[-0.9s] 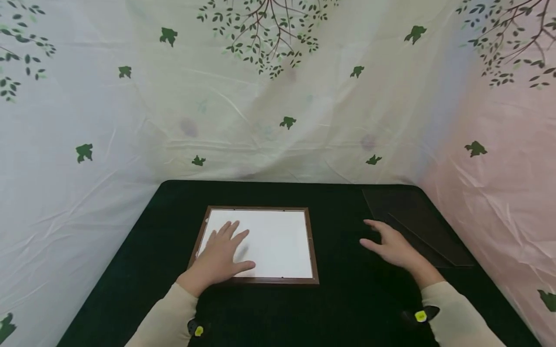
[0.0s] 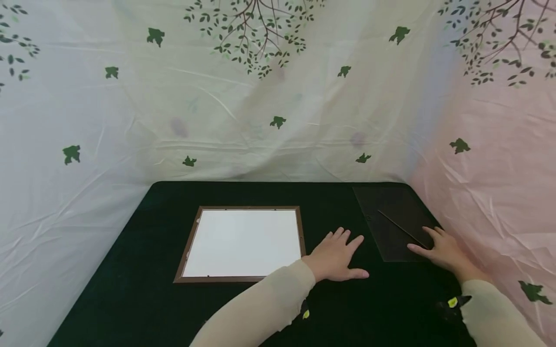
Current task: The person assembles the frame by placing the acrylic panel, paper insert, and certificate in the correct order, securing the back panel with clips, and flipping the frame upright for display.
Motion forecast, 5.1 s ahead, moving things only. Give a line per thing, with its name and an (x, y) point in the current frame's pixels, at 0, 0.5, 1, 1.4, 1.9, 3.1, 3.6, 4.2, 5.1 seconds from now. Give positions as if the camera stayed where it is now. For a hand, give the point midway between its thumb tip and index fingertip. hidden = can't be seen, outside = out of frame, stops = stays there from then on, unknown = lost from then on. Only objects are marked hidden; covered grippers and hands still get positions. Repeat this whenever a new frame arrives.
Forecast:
black back panel with stand: (399, 223) (399, 223) (397, 222) (394, 221) (370, 222) (332, 217) (300, 198) (289, 204) (313, 170)
left hand: (366, 255) (366, 258) (356, 253) (349, 237) (347, 227) (312, 216) (279, 203) (256, 199) (279, 203)
right hand: (418, 237) (413, 232) (411, 229) (410, 227) (391, 228) (356, 224) (348, 205) (334, 205) (341, 198)

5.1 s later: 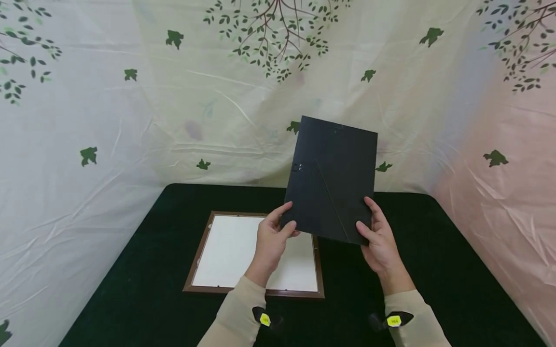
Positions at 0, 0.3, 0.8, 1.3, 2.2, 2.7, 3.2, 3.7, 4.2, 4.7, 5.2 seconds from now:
black back panel with stand: (333, 179) (336, 183) (329, 189) (314, 199) (283, 223) (276, 232) (273, 240) (266, 247) (262, 250) stops
left hand: (294, 212) (300, 213) (308, 218) (277, 219) (230, 223) (232, 231) (233, 243) (228, 249) (224, 250) stops
right hand: (361, 209) (348, 214) (330, 220) (348, 209) (341, 226) (332, 232) (325, 238) (315, 244) (311, 243) (308, 241) (307, 240)

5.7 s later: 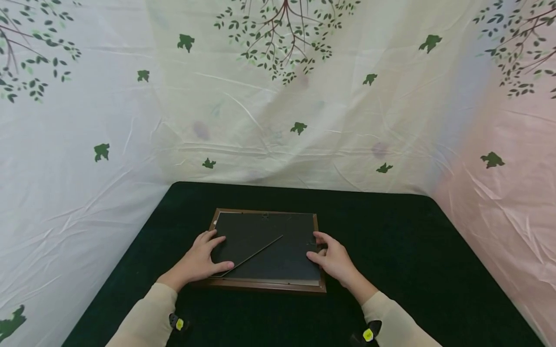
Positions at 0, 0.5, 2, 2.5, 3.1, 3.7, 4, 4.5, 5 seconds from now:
black back panel with stand: (263, 246) (263, 247) (264, 248) (263, 249) (263, 249) (268, 247) (281, 240) (290, 243) (291, 242)
brown wooden picture frame: (262, 250) (262, 250) (262, 250) (262, 250) (263, 249) (268, 247) (281, 240) (290, 243) (291, 243)
right hand: (311, 241) (308, 247) (305, 249) (306, 251) (313, 252) (317, 255) (330, 249) (339, 249) (340, 249)

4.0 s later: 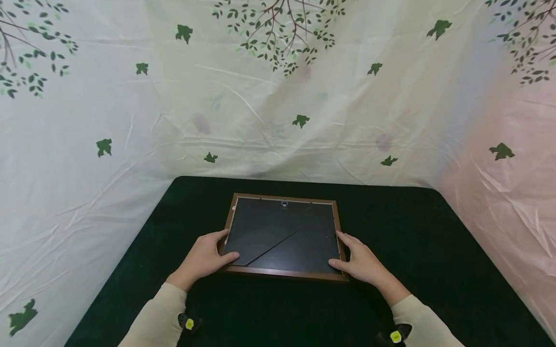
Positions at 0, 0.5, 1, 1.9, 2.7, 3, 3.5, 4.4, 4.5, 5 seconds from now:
left hand: (235, 242) (246, 245) (249, 226) stops
right hand: (333, 244) (341, 244) (342, 244) (349, 221) (343, 216) stops

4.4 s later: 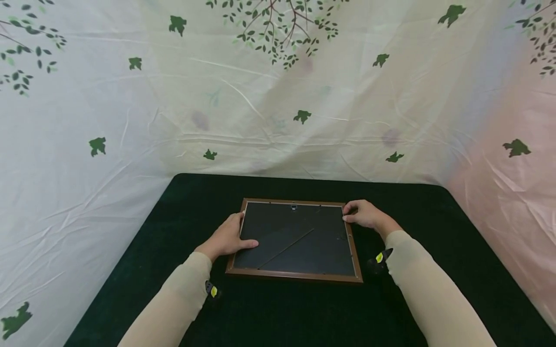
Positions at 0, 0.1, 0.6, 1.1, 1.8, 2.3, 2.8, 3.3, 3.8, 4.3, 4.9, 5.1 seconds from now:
right hand: (344, 216) (344, 217) (345, 217) (345, 217) (352, 246) (350, 246) (347, 245) (346, 245) (328, 264) stops

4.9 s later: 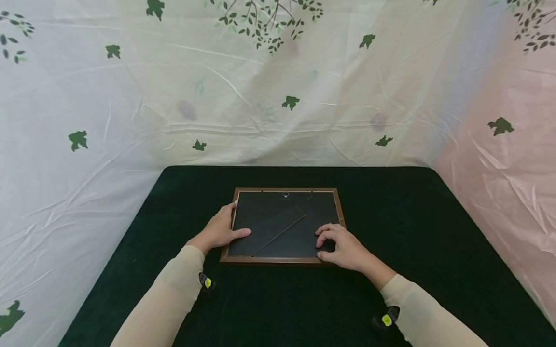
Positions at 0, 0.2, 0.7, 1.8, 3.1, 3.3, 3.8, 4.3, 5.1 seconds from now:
right hand: (318, 252) (318, 251) (317, 250) (317, 196) (313, 195) (313, 195) stops

